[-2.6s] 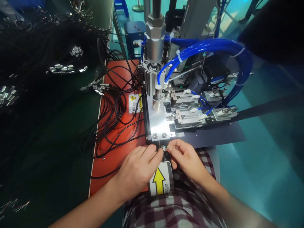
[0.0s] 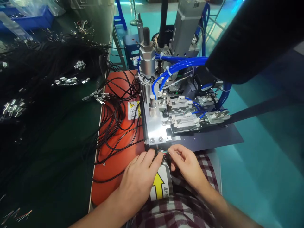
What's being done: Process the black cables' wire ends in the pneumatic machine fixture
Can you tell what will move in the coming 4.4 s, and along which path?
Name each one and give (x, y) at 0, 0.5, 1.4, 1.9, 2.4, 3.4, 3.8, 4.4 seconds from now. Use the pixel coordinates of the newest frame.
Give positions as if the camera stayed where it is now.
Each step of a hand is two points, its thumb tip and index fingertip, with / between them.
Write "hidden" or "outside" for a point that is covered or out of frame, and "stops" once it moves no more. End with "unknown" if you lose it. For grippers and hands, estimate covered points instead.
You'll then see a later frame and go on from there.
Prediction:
black cable with stripped wire ends: (105, 181) (104, 180) (104, 181) (105, 179) (104, 180) (105, 178) (104, 177) (104, 171)
left hand: (151, 165)/(161, 153) (151, 165)/(161, 154) (151, 165)/(161, 153) (149, 165)/(160, 153) (149, 165)/(160, 154) (148, 161)/(158, 151) (139, 169)/(151, 153) (133, 178)/(132, 159)
right hand: (167, 151)/(168, 156) (166, 152)/(168, 156) (163, 150)/(165, 154) (165, 147)/(167, 154) (165, 147)/(166, 154) (168, 142)/(164, 154) (163, 144)/(163, 152) (167, 144)/(164, 151)

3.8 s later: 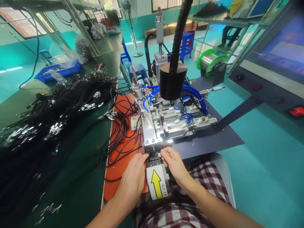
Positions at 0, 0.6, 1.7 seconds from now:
black cable with stripped wire ends: (114, 180) (114, 175) (116, 160)
left hand: (141, 171)/(151, 157) (138, 182)/(136, 164) (137, 158)/(137, 145)

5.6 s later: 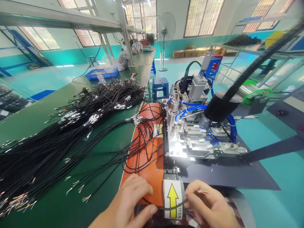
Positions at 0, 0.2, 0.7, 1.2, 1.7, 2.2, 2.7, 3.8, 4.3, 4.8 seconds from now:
black cable with stripped wire ends: (143, 199) (133, 184) (135, 177) (136, 175) (136, 176) (136, 175) (136, 174) (139, 173) (138, 170) (136, 174)
left hand: (157, 207)/(156, 200) (166, 204)/(167, 203) (182, 183)/(181, 178) (182, 181)/(183, 175) (182, 183)/(181, 180) (179, 177)/(177, 184) (180, 179)/(178, 187) (189, 200)/(180, 203) (183, 188)/(178, 194) (177, 180)/(175, 186)
right hand: (180, 187)/(179, 195) (174, 189)/(174, 190) (188, 177)/(183, 179) (184, 179)/(184, 188) (182, 184)/(185, 196) (179, 187)/(181, 197) (184, 183)/(184, 188) (184, 195)/(188, 203) (183, 183)/(186, 190) (179, 181)/(181, 187)

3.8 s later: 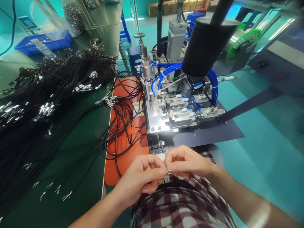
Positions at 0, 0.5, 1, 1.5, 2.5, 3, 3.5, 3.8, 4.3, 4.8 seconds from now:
black cable with stripped wire ends: (116, 161) (115, 159) (114, 162) (113, 163) (114, 164) (110, 163) stops
left hand: (171, 172)/(164, 176) (166, 162)/(162, 168) (160, 155)/(159, 161) (160, 154)/(159, 161) (160, 155)/(160, 162) (159, 161)/(165, 159) (152, 150)/(161, 146) (154, 151)/(161, 146) stops
right hand: (167, 168)/(171, 173) (165, 157)/(169, 162) (162, 155)/(164, 161) (161, 153)/(163, 158) (163, 154)/(164, 159) (164, 153)/(169, 160) (166, 141)/(170, 148) stops

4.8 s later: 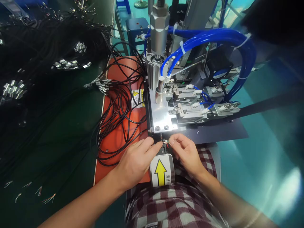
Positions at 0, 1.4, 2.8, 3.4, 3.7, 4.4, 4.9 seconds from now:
right hand: (169, 140)/(171, 145) (169, 140)/(172, 145) (168, 140)/(171, 147) (169, 140)/(170, 144) (169, 139)/(170, 146) (168, 138)/(170, 145) (168, 145)/(168, 151)

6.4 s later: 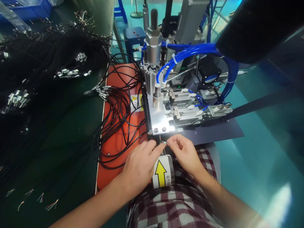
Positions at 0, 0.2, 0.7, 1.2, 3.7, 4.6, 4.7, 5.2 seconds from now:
black cable with stripped wire ends: hidden hidden hidden hidden (128, 152) (139, 143) (140, 146) (122, 155)
left hand: (152, 157)/(163, 146) (153, 155)/(163, 146) (155, 156)/(162, 147) (144, 162)/(154, 146) (132, 160)/(130, 160) (104, 130)/(111, 130) (105, 142)/(113, 133) (153, 174)/(159, 174)

